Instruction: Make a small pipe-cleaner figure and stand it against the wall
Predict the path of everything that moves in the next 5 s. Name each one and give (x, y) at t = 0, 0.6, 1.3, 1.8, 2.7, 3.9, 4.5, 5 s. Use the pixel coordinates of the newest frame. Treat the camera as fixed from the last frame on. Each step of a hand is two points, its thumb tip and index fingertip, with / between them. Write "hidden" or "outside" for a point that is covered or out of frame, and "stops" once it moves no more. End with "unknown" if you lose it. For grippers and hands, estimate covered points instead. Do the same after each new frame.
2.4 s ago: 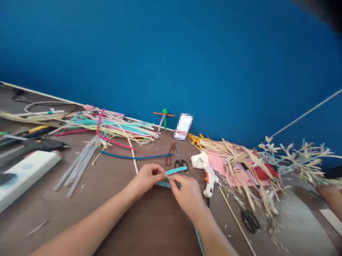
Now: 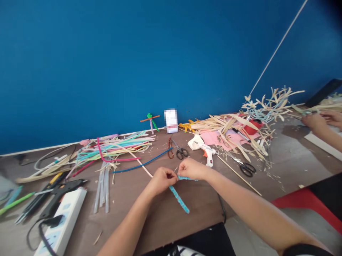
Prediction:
light-blue pipe-cleaner figure with red head: (175, 183) (174, 178) (174, 180) (174, 182) (173, 181) (173, 189) (174, 189) (175, 195)
left hand: (175, 181)/(177, 184) (175, 173)/(173, 179) (175, 176)/(173, 180) (176, 179)/(174, 183) (176, 177)/(174, 182) (175, 186)/(174, 186) (173, 184)/(173, 179) (178, 193)/(177, 196)
right hand: (181, 174)/(180, 178) (180, 177)/(178, 181) (181, 181)/(179, 184) (181, 180)/(178, 184) (178, 180)/(178, 185) (181, 183)/(178, 183) (180, 183)/(180, 184) (182, 187)/(182, 188)

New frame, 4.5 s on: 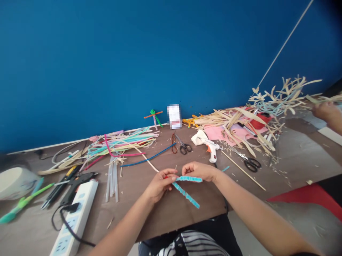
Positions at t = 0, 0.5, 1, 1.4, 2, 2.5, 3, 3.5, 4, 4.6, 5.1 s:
light-blue pipe-cleaner figure with red head: (178, 183) (179, 188) (178, 185) (174, 180) (174, 163) (175, 163) (174, 160) (178, 161) (197, 189) (175, 153) (173, 153)
left hand: (177, 178)/(177, 173) (181, 186)/(181, 189) (180, 182)/(181, 180) (172, 174)/(173, 166) (177, 171)/(181, 168) (174, 171)/(178, 169) unknown
right hand: (184, 177)/(184, 178) (185, 181)/(186, 182) (183, 176)/(183, 178) (181, 177)/(180, 180) (178, 170)/(176, 170) (178, 172)/(176, 172) (177, 175)/(175, 174) (183, 177)/(179, 177) (185, 156)/(186, 157) (191, 170)/(190, 172) (183, 171)/(177, 165)

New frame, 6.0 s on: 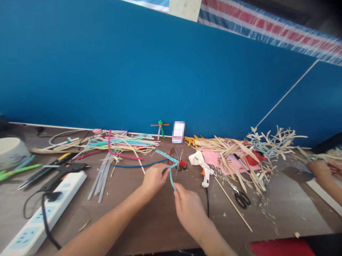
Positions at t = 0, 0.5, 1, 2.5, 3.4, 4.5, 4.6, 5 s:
light-blue pipe-cleaner figure with red head: (174, 164) (182, 189) (179, 164) (188, 196) (177, 165) (181, 162) (181, 163) (180, 169)
left hand: (168, 170)/(170, 169) (170, 186)/(168, 190) (172, 172)/(173, 173) (175, 190)/(177, 194) (175, 169)/(175, 173) (179, 172)/(178, 174) (180, 171)/(180, 175) (180, 172)/(184, 185)
right hand: (179, 191)/(173, 186) (186, 165)/(188, 167) (183, 176)/(184, 177) (187, 159)/(187, 163) (178, 167)/(179, 164) (180, 167)/(180, 171) (181, 168)/(181, 171) (181, 174)/(183, 176)

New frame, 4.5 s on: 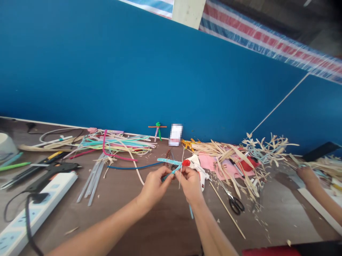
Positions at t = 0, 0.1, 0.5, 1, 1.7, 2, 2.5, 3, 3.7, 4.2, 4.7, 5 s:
light-blue pipe-cleaner figure with red head: (177, 166) (177, 166) (176, 172) (172, 168) (171, 169) (169, 164) (173, 170) (173, 203) (177, 177) (174, 172) (173, 169) (174, 166)
left hand: (174, 176)/(174, 178) (176, 175)/(176, 179) (175, 176)/(180, 189) (175, 173)/(175, 177) (169, 170)/(168, 174) (168, 164)/(167, 166) (166, 169)/(168, 168) (172, 193)/(171, 198) (173, 175)/(171, 177) (171, 171)/(171, 171) (169, 167)/(169, 169) (169, 167)/(169, 171)
right hand: (176, 171)/(176, 175) (177, 171)/(177, 175) (176, 178)/(179, 180) (176, 173)/(174, 174) (174, 180)/(170, 176) (165, 189)/(162, 180) (173, 184)/(168, 175) (183, 166)/(183, 169) (174, 175)/(169, 172) (174, 177)/(169, 176) (182, 181)/(177, 173) (169, 186)/(168, 180)

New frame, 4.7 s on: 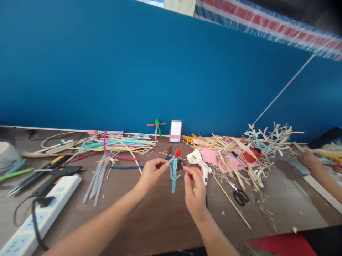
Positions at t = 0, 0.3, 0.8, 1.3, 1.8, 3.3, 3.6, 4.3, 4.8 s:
light-blue pipe-cleaner figure with red head: (174, 165) (175, 163) (174, 173) (179, 209) (173, 172) (171, 185) (176, 211) (175, 177) (172, 175)
left hand: (170, 164)/(170, 165) (170, 164)/(170, 168) (167, 171)/(170, 173) (174, 197)/(177, 203) (168, 170)/(169, 173) (166, 182)/(167, 185) (174, 203)/(173, 209) (171, 175)/(172, 177) (169, 171)/(168, 174)
right hand: (183, 177)/(178, 169) (171, 183)/(170, 177) (183, 172)/(184, 180) (179, 171)/(181, 172) (169, 193)/(170, 197) (190, 180)/(188, 187) (184, 161)/(183, 166) (175, 195)/(166, 186) (174, 184)/(168, 183)

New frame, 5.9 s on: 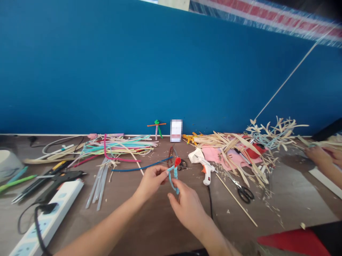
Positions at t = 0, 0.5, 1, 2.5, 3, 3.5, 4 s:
light-blue pipe-cleaner figure with red head: (174, 171) (173, 181) (178, 207) (175, 172) (175, 170) (174, 175) (178, 192)
left hand: (170, 171)/(171, 174) (166, 179)/(170, 180) unknown
right hand: (172, 194)/(170, 180) (187, 184)/(183, 188) (180, 176)/(180, 177) (172, 192)/(168, 181) (171, 190)/(172, 180) (168, 189)/(169, 196) (185, 178)/(185, 182)

